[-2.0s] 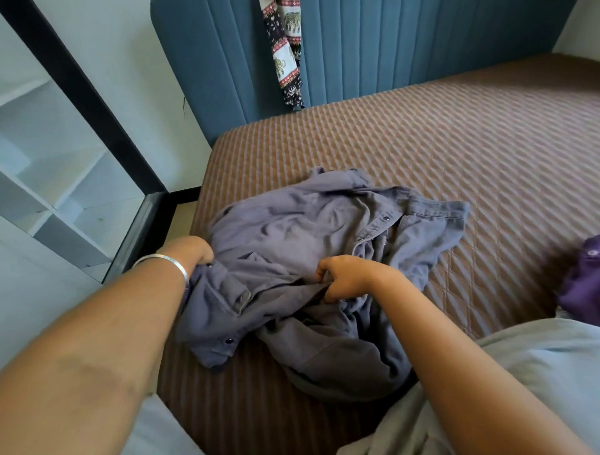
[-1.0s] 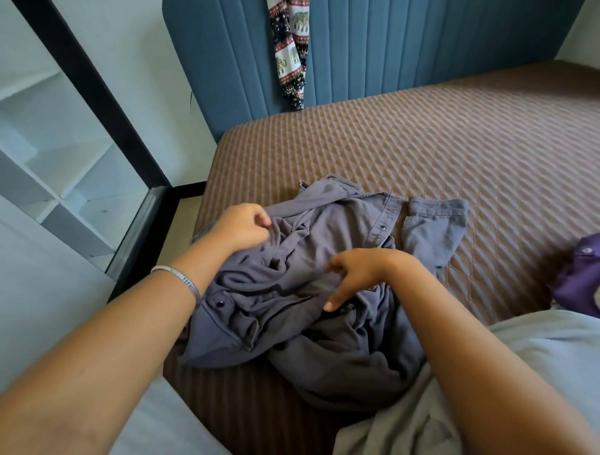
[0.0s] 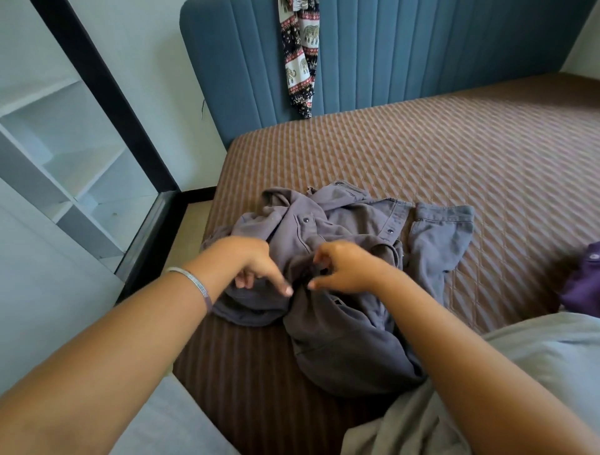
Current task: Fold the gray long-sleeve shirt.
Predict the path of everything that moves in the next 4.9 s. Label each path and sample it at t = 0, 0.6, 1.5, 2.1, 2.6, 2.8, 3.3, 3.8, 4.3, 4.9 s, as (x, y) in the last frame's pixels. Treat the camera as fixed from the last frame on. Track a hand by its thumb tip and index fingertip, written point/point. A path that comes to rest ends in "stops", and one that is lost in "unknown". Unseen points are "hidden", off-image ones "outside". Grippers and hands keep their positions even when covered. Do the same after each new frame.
gray hooded long-sleeve shirt: (314, 300) (329, 238) (319, 257) (319, 258) (287, 272) (279, 274) (281, 192) (289, 133) (310, 151) (276, 5)
left hand: (294, 293)/(260, 280) (237, 205)/(240, 204) (227, 169)/(237, 166) (224, 259)/(237, 254) (203, 229)/(216, 230) (203, 226)/(214, 234) (153, 105)/(189, 118) outside (189, 11)/(203, 11) outside
right hand: (306, 284)/(314, 258) (397, 222)/(386, 208) (266, 213)/(283, 170) (263, 306)/(250, 276) (256, 201)/(245, 193) (228, 230)/(229, 213) (267, 40)/(258, 43) outside (398, 26)/outside outside

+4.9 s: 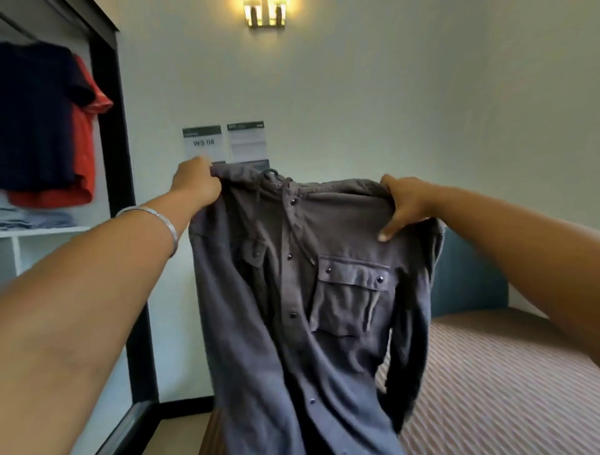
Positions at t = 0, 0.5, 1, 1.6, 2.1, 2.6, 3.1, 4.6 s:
gray hooded long-sleeve shirt: (309, 319) (311, 291) (317, 447) outside outside (322, 452) (319, 448) outside
left hand: (207, 179)/(210, 176) (181, 142)/(178, 141) (225, 320)/(229, 320) outside outside (264, 358)/(272, 332) outside outside
right hand: (377, 233)/(385, 195) (433, 141)/(421, 137) (430, 322)/(414, 324) outside outside (364, 358)/(362, 329) outside outside/(475, 443)

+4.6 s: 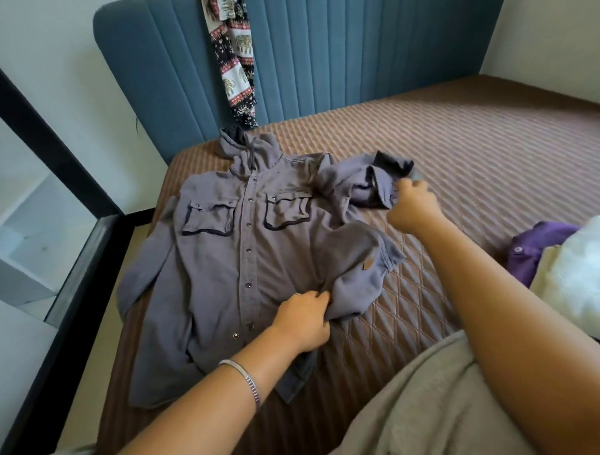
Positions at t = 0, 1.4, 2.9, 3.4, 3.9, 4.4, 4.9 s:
gray hooded long-sleeve shirt: (258, 253) (260, 253) (253, 279) (249, 289) (248, 298) (244, 295) (251, 305)
left hand: (323, 318)/(323, 300) (242, 306)/(262, 283) (245, 313)/(239, 323) (211, 418)/(202, 413) (230, 441)/(245, 426) (206, 411)/(223, 421) outside
right hand: (395, 210)/(402, 186) (392, 307)/(384, 291) (393, 326)/(404, 303) (435, 340)/(439, 345) (368, 417)/(352, 367) (391, 374)/(362, 361) (390, 383)/(386, 379)

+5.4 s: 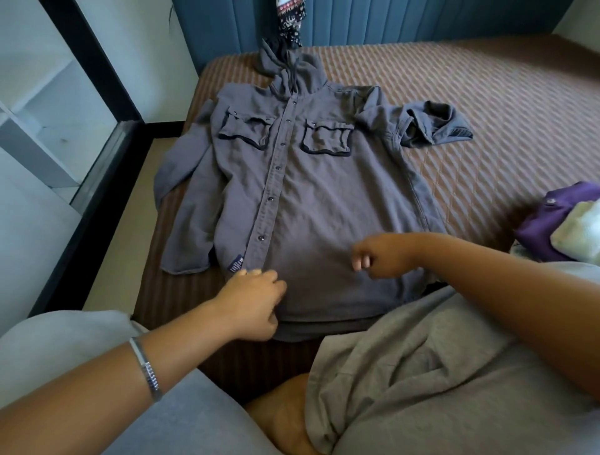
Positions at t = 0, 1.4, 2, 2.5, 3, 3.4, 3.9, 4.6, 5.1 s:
gray hooded long-sleeve shirt: (295, 197) (288, 187) (270, 182) (250, 190) (258, 190) (262, 189) (274, 197) (282, 194) (279, 200)
left hand: (276, 311)/(279, 299) (204, 223)/(193, 208) (206, 203)/(193, 178) (108, 271)/(120, 270) (103, 266)/(120, 265) (113, 278)/(131, 275) (135, 257)/(141, 254) (171, 242)/(156, 238) (149, 312)/(134, 303)
right hand: (373, 270)/(358, 269) (248, 162)/(235, 185) (219, 210)/(215, 208) (189, 246)/(176, 242) (224, 275)/(232, 252) (245, 274)/(237, 249) (302, 271)/(296, 265) (439, 246)/(444, 248) (444, 260)/(454, 259)

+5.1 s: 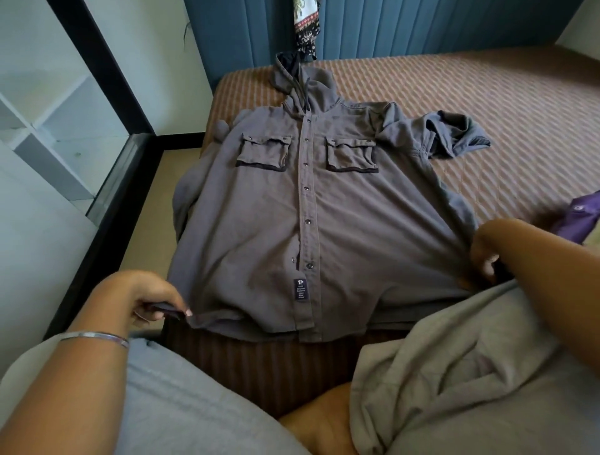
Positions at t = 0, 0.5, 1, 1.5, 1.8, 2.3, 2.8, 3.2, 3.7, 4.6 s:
gray hooded long-sleeve shirt: (314, 211) (310, 214) (309, 215) (310, 218) (311, 219) (310, 214) (316, 191) (330, 165) (337, 156) (348, 187)
left hand: (189, 324)/(172, 315) (296, 332)/(302, 274) (292, 299)/(297, 265) (315, 343)/(327, 315) (240, 274)/(247, 272) (273, 334)/(295, 307) (229, 255)/(236, 257) (243, 145)/(244, 139) (289, 218)/(290, 178) (276, 271)/(301, 229)
right hand: (478, 269)/(489, 268) (314, 343)/(310, 298) (332, 277)/(338, 287) (347, 266)/(353, 266) (316, 313)/(316, 308) (332, 340)/(314, 302) (402, 260)/(399, 257) (416, 162)/(413, 163) (413, 237)/(401, 191) (478, 256)/(466, 204)

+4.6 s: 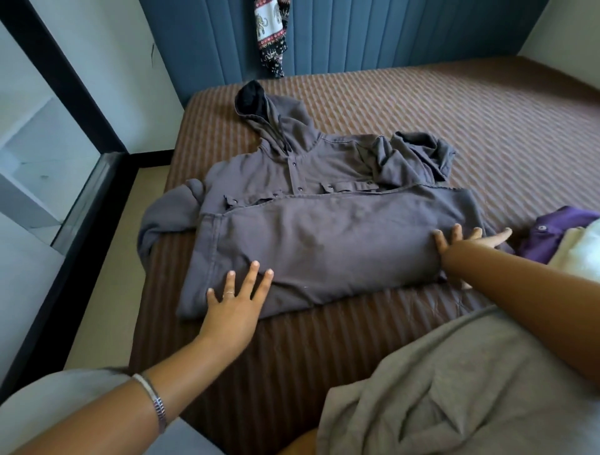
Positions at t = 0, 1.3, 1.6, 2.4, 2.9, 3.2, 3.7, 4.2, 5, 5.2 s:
gray hooded long-sleeve shirt: (314, 216) (303, 220) (299, 218) (286, 220) (260, 215) (277, 222) (285, 223) (305, 221) (326, 223) (325, 221)
left hand: (242, 309)/(266, 264) (178, 209)/(183, 213) (100, 246)/(110, 236) (38, 258)/(46, 261) (74, 182)/(56, 184) (271, 273)/(271, 224) (248, 260)/(239, 211) (236, 264)/(250, 242) (204, 266)/(212, 252) (206, 262)/(215, 258)
right hand: (447, 282)/(434, 227) (271, 266)/(285, 240) (271, 265)/(283, 240) (194, 231)/(204, 210) (194, 196)/(217, 186) (323, 162)/(281, 174) (341, 191)/(343, 178) (375, 227)/(385, 213) (436, 236)/(432, 237) (441, 236)/(449, 235)

